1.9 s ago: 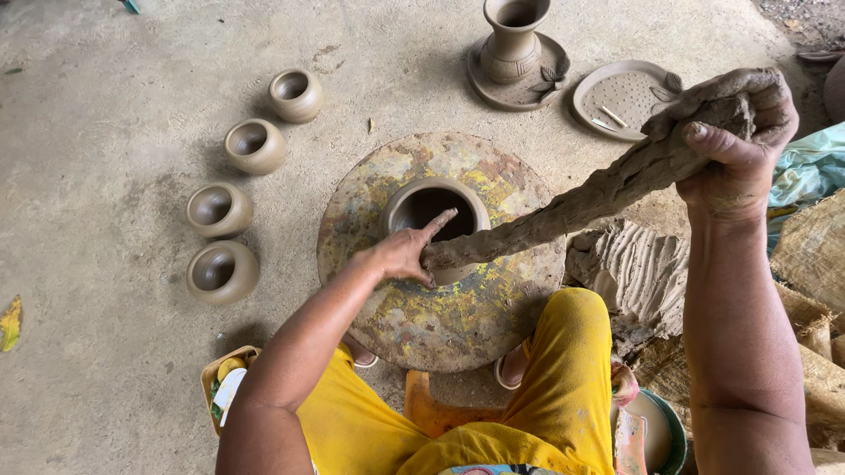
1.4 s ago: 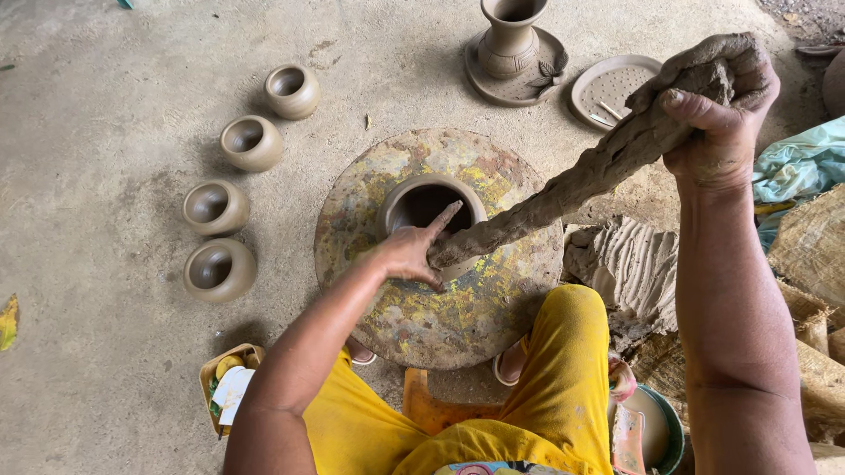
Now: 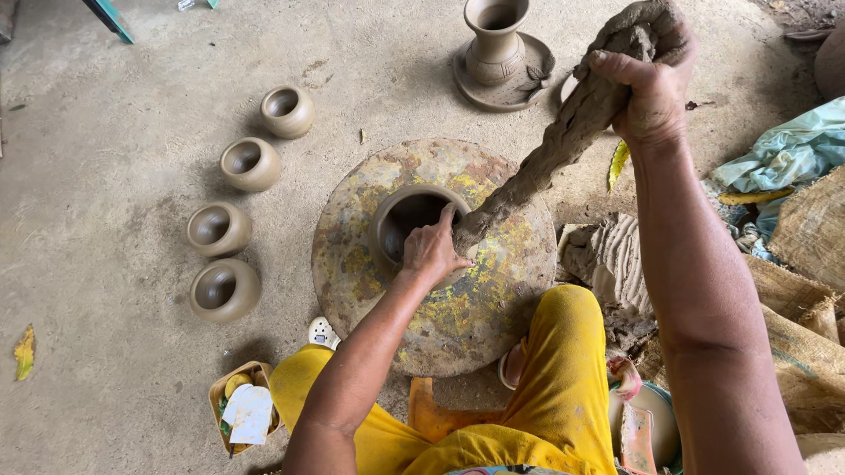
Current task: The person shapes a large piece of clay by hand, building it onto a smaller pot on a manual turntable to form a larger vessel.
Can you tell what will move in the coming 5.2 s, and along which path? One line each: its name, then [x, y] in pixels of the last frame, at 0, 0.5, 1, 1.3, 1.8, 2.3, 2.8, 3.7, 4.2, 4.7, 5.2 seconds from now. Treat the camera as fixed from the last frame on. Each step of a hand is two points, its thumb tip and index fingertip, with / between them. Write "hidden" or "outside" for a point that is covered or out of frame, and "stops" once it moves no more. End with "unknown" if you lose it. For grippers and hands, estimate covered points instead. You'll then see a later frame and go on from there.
thick clay coil: [565, 142] [558, 142] [556, 165] [549, 188] [558, 182] [523, 173] [513, 177] [515, 172] [515, 170] [512, 172] [514, 178]
left hand: [473, 268]/[448, 200] [479, 261]/[449, 194] [391, 313]/[369, 311] [350, 276]/[336, 274] [448, 290]/[456, 213] [437, 293]/[445, 218] [442, 289]/[443, 225] [445, 281]/[445, 212] [462, 285]/[444, 205] [468, 275]/[450, 197] [424, 278]/[391, 258]
right hand: [602, 60]/[627, 18] [595, 63]/[619, 25] [603, 81]/[645, 37] [595, 105]/[625, 75] [581, 120]/[604, 85] [551, 97]/[589, 64] [539, 98]/[572, 65] [540, 98]/[573, 77] [538, 96]/[554, 78] [537, 96]/[552, 82] [546, 98]/[562, 84]

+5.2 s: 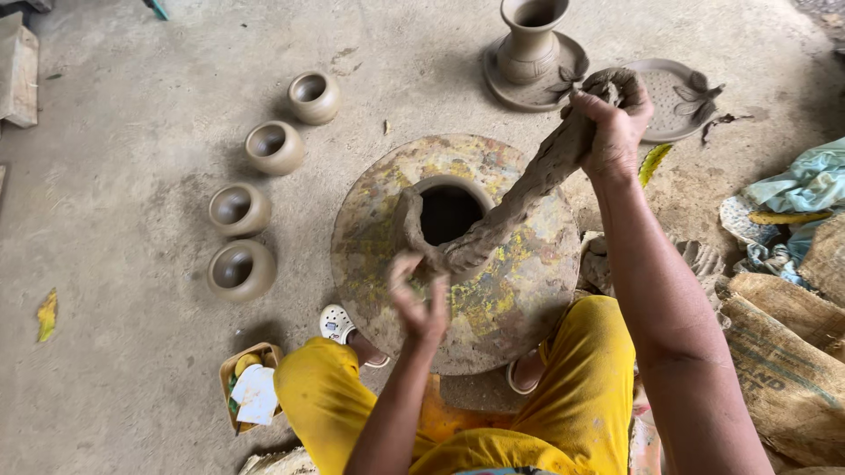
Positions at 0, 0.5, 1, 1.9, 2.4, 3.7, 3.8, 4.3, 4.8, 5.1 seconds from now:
thick clay coil: [539, 178] [537, 190] [533, 201] [519, 215] [520, 220] [521, 208] [519, 206] [514, 198] [504, 208] [512, 211]
left hand: [440, 274]/[409, 252] [378, 282]/[359, 272] [455, 275]/[467, 206] [449, 281]/[469, 210] [444, 267]/[477, 216] [481, 278]/[479, 196] [482, 274]/[480, 196] [497, 260]/[472, 187] [470, 266]/[434, 229] [377, 303]/[350, 303]
right hand: [578, 97]/[595, 83] [574, 121]/[596, 103] [568, 141]/[586, 122] [552, 159]/[566, 147] [553, 167]/[565, 158] [545, 160]/[555, 151] [540, 157]/[551, 148] [528, 148]/[540, 137] [535, 148]/[548, 142] [534, 159]/[550, 153]

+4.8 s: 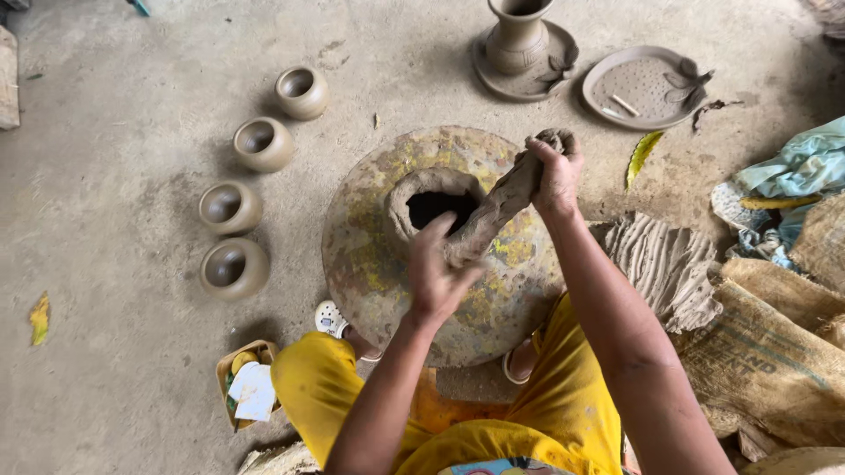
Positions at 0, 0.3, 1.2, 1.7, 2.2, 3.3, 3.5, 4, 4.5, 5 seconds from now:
thick clay coil: [502, 205] [509, 208] [514, 219] [509, 223] [504, 230] [506, 232] [500, 238] outside hidden hidden
clay pot being built up: [437, 218] [439, 227] [439, 218] [439, 214] [437, 216] [439, 219] [439, 220] [428, 214] [420, 219] [440, 217]
left hand: [467, 264]/[430, 227] [375, 300]/[349, 299] [470, 271]/[474, 199] [466, 270]/[469, 202] [465, 267]/[465, 202] [455, 259]/[455, 197] [457, 263]/[455, 197] [456, 275]/[443, 196] [451, 275]/[431, 192] [463, 277]/[460, 190]
right hand: [532, 144]/[546, 138] [532, 155]/[548, 149] [523, 217]/[535, 182] [515, 219]/[530, 189] [510, 225]/[527, 195] [480, 244]/[481, 242] [492, 236]/[485, 240] outside [618, 314]/[637, 301] [502, 238]/[527, 209]

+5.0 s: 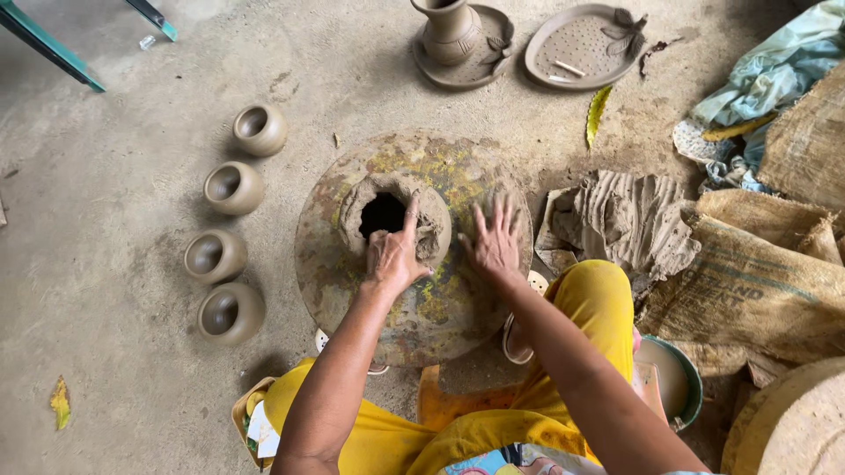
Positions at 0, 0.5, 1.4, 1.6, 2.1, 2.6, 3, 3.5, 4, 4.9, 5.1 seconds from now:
round paint-stained turntable: [413, 251] [408, 248] [410, 251] [410, 258] [412, 255] [414, 253] [412, 254] [408, 262] [408, 262] [403, 262] [399, 265]
clay pot being built up: [395, 223] [389, 220] [394, 226] [392, 232] [395, 230] [395, 230] [393, 232] [390, 234] [396, 239] [387, 238] [388, 242]
left hand: [432, 275]/[405, 193] [431, 272]/[401, 191] [432, 282]/[411, 201] [433, 288]/[407, 196] [436, 288]/[412, 205] [437, 278]/[403, 202] [435, 280]/[406, 200] [436, 271]/[404, 222] [363, 199]/[355, 181] [422, 287]/[398, 257] [412, 285]/[384, 243]
right hand: [463, 228]/[479, 195] [459, 242]/[477, 216] [478, 211]/[503, 189] [480, 224]/[505, 199] [475, 241]/[502, 219] [467, 263]/[496, 242] [469, 253]/[495, 228] [426, 191]/[427, 162] [385, 194]/[377, 174] [395, 207]/[389, 183] [429, 175]/[417, 177]

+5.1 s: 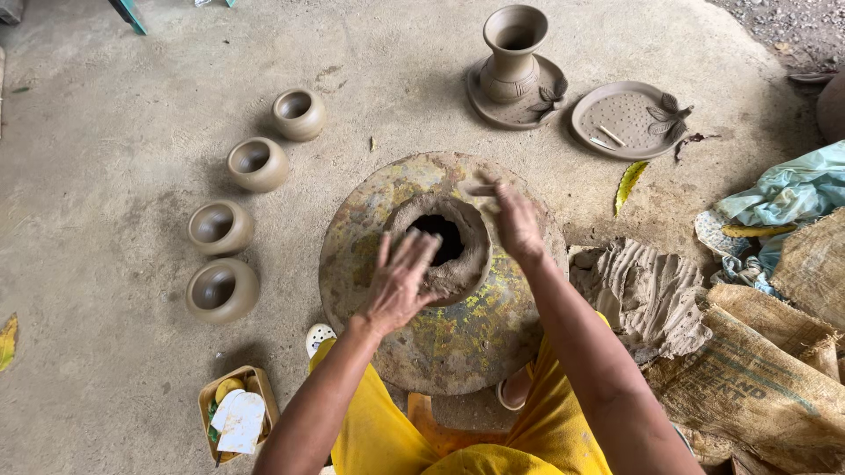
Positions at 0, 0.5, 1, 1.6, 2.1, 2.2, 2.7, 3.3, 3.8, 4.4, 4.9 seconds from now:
left hand: [450, 296]/[432, 248] [343, 290]/[315, 289] [348, 318]/[335, 335] [344, 330]/[330, 334] [336, 318]/[327, 326] [345, 326]/[330, 332] [336, 314]/[319, 319] [327, 322]/[321, 324] [347, 340]/[335, 340] [344, 338]/[336, 343] [339, 329]/[329, 332]
right hand: [491, 195]/[473, 193] [500, 238]/[489, 228] [498, 250]/[488, 234] [492, 255]/[487, 242] [495, 251]/[487, 237] [496, 251]/[488, 239] [494, 253]/[488, 240] [493, 256]/[488, 243] [496, 258]/[488, 241] [492, 259]/[489, 243] [490, 261]/[488, 245]

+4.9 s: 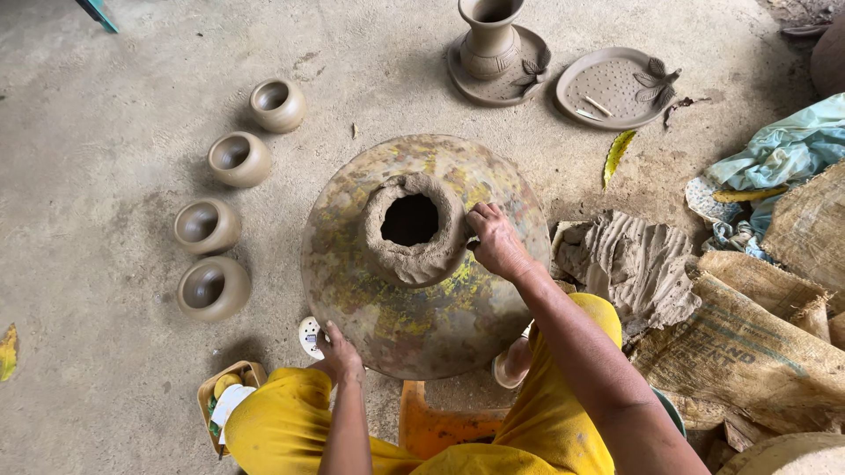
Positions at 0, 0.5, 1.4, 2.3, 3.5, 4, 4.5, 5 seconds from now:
left hand: [328, 322]/[320, 326] [306, 312]/[299, 318] [334, 318]/[326, 325] [375, 340]/[348, 354] [470, 393]/[462, 384] [472, 398]/[462, 386] [477, 398]/[463, 384] [482, 398]/[466, 377]
right hand: [471, 244]/[468, 227] [471, 242]/[464, 222] [472, 242]/[464, 228] [476, 238]/[467, 225] [477, 237]/[469, 231] [478, 241]/[468, 229] [474, 245]/[466, 237] [452, 268]/[451, 261]

